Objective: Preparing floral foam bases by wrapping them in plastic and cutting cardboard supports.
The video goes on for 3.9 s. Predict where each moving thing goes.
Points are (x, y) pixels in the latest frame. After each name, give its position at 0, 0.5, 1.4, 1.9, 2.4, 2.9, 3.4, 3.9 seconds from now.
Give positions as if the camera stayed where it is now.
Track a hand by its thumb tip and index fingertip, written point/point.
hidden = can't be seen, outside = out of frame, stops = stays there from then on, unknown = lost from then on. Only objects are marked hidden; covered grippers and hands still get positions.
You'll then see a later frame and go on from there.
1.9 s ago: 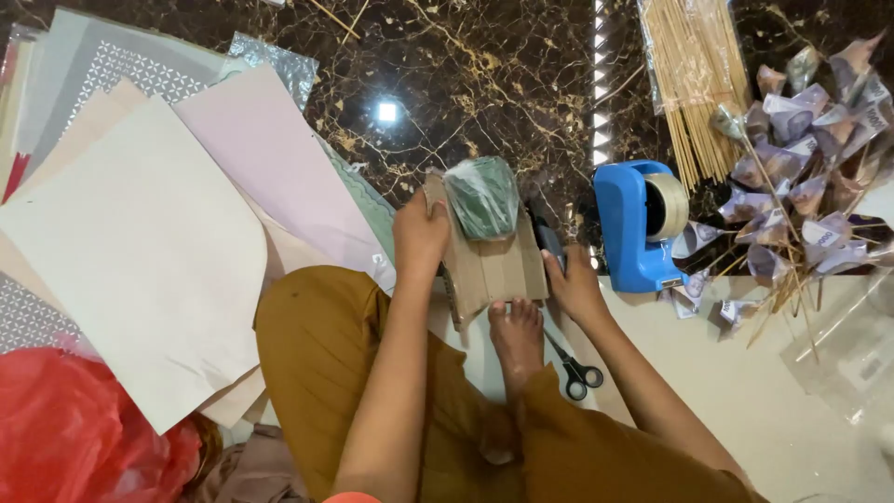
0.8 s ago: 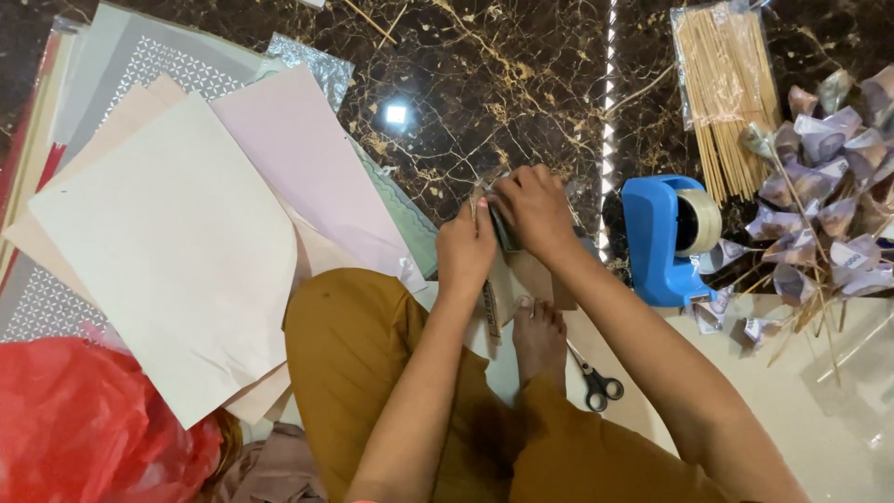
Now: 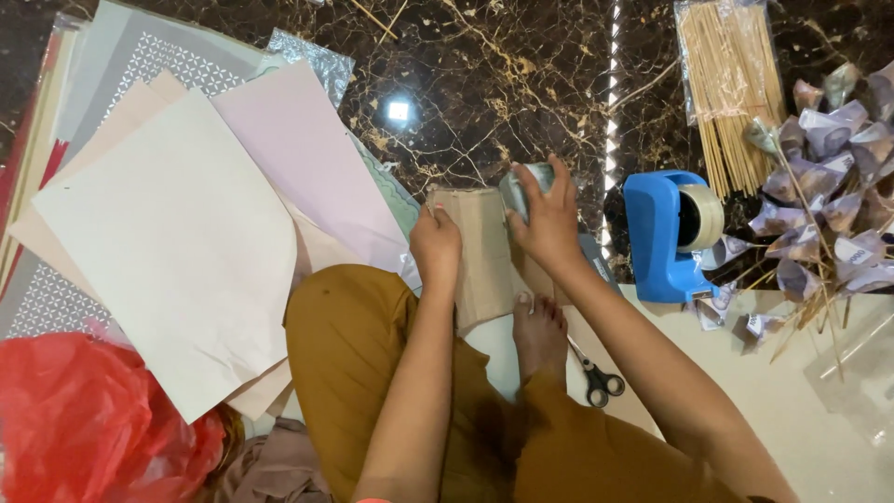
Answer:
green floral foam block in plastic: (531, 196) (561, 199) (576, 181) (636, 184) (664, 227) (812, 271) (698, 287) (681, 318)
brown cardboard piece: (492, 256) (504, 253) (504, 248) (521, 248) (498, 250) (509, 250) (524, 245) (524, 245)
left hand: (436, 208)/(432, 202) (430, 210)/(427, 205) (437, 213)/(428, 196) (448, 219)/(431, 203) (570, 232)/(582, 203) (546, 227)/(563, 193) (648, 277)/(635, 230) (665, 373)/(648, 238)
right hand: (511, 212)/(518, 166) (565, 195)/(578, 145) (564, 195)/(573, 147) (626, 186)/(609, 144) (645, 235)/(627, 176) (822, 289)/(783, 180) (742, 306)/(680, 212) (706, 328)/(672, 253)

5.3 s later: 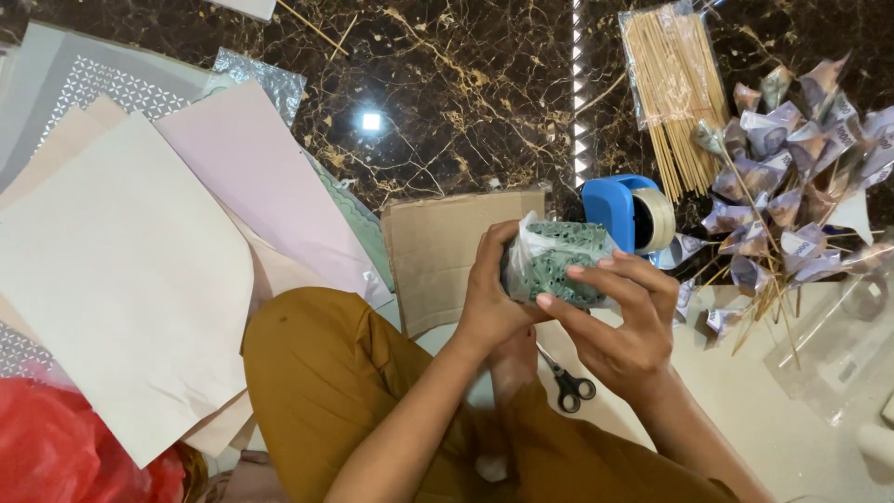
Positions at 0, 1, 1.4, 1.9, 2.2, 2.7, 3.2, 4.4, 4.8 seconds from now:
green floral foam block in plastic: (562, 264) (583, 297) (578, 314) (592, 366) (598, 375) (589, 346) (566, 311) (589, 131) (602, 117)
brown cardboard piece: (454, 258) (454, 258) (454, 258) (454, 258) (454, 258) (454, 258) (454, 258) (469, 253) (470, 244)
left hand: (569, 303)/(530, 226) (564, 299)/(536, 280) (571, 325)/(534, 335) (567, 380)/(537, 390) (563, 391)/(538, 393) (566, 365)/(524, 355) (571, 325)/(499, 297) (402, 225)/(393, 213) (395, 210)/(381, 197)
right hand: (544, 298)/(541, 299) (629, 339)/(651, 273) (638, 355)/(645, 329) (653, 437)/(658, 349) (657, 449)/(647, 387) (753, 484)/(722, 344) (639, 421)/(654, 331) (582, 155)/(594, 101) (538, 179)/(541, 177)

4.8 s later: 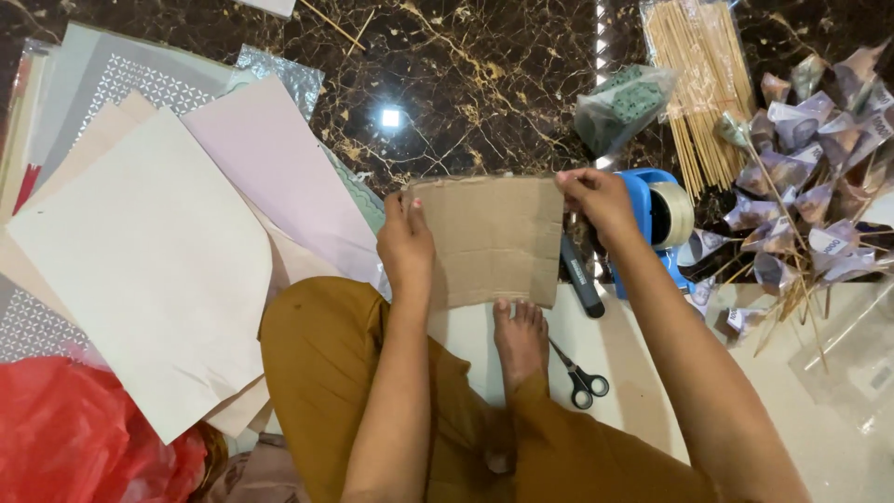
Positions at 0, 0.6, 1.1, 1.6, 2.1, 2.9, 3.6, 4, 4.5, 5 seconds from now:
brown cardboard piece: (487, 243) (514, 177) (515, 279) (492, 298) (358, 263) (398, 213) (446, 191) (460, 194) (500, 207) (523, 213)
strip of old packing tape: hidden (575, 239) (679, 210) (705, 231) (664, 285) (604, 363) (585, 334) (576, 319) (635, 316) (568, 268)
left hand: (414, 208)/(400, 195) (576, 260)/(570, 218) (460, 227)/(457, 205) (397, 234)/(401, 214) (244, 233)/(260, 220) (293, 208)/(301, 189) (408, 212)/(378, 177) (454, 211)/(409, 162) (525, 242)/(512, 203) (562, 279)/(540, 212)
right hand: (558, 178)/(562, 177) (589, 239)/(590, 233) (751, 208)/(751, 206) (848, 224)/(847, 224) (497, 296)/(498, 295) (622, 291)/(589, 300) (617, 415)/(603, 408) (609, 345)/(621, 328) (657, 274)/(639, 280) (544, 282)/(566, 250)

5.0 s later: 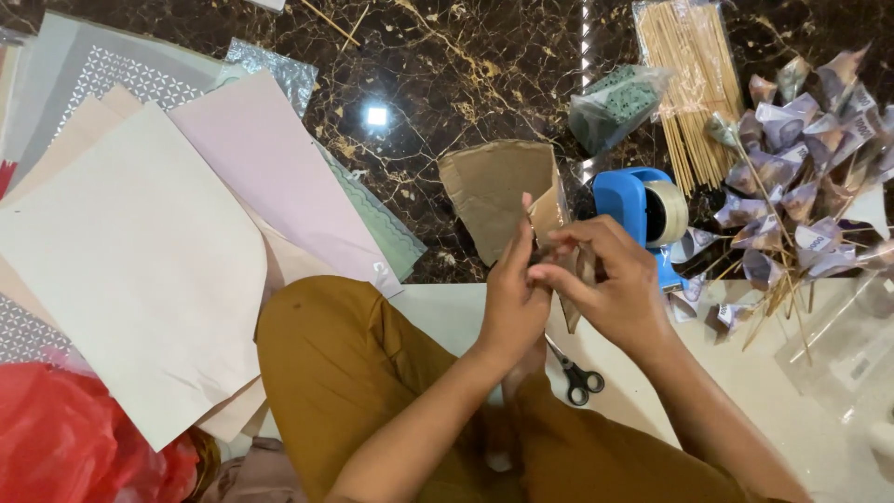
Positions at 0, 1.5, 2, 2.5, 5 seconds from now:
brown cardboard piece: (511, 203) (511, 172) (511, 172) (501, 156) (474, 223)
strip of old packing tape: (556, 254) (596, 280) (644, 297) (602, 291) hidden
left hand: (550, 266)/(528, 199) (561, 259)/(617, 270) (540, 290)/(513, 293) (493, 236)/(466, 229) (375, 224)/(386, 217)
right hand: (533, 269)/(554, 237) (615, 253)/(599, 238) (654, 292)/(655, 244) (615, 301)/(613, 265) unknown

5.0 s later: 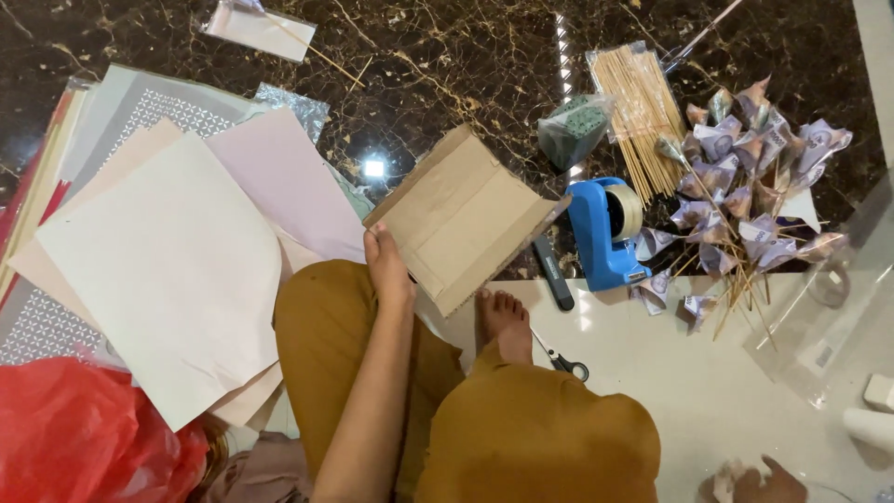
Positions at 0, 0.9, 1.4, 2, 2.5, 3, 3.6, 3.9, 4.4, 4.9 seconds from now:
brown cardboard piece: (464, 219) (465, 239) (437, 255) (440, 273) (437, 278) (440, 278) (440, 281) (446, 290) (445, 292) (452, 297)
black-handled scissors: (560, 362) (570, 353) (585, 311) (554, 305) (549, 308) (547, 311) (545, 317) (544, 317) (542, 317) (539, 312)
left hand: (380, 225)/(389, 223) (413, 184)/(421, 194) (407, 190)/(413, 196) (414, 200)/(421, 205) (412, 203)/(418, 208) (415, 205)/(422, 210) (409, 239)/(421, 215) (413, 244)/(426, 223) (417, 235)/(425, 225) (415, 255)/(432, 226)

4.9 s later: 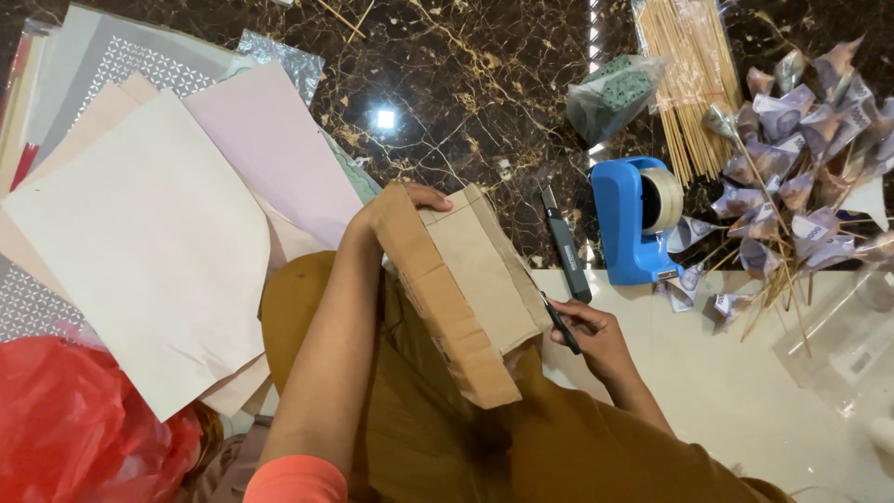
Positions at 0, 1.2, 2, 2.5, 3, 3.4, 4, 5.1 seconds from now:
brown cardboard piece: (460, 289) (471, 296) (471, 299) (475, 304) (478, 309) (480, 309) (486, 316) (489, 312)
black-handled scissors: (556, 317) (557, 309) (551, 306) (547, 301) (544, 299) (543, 299) (551, 294) (559, 315)
left hand: (421, 237)/(441, 204) (460, 209)/(463, 210) (461, 215)/(463, 216) (465, 225)/(468, 224) (470, 227)/(471, 228) (471, 228)/(473, 227) (475, 232)/(481, 233) (479, 240)/(493, 220)
right hand: (549, 337)/(551, 304) (550, 327)/(550, 304) (543, 321)/(546, 299) (540, 318)/(543, 297) (535, 313)/(536, 294) (535, 313)/(539, 292) (547, 310)/(545, 294) (547, 318)/(544, 295)

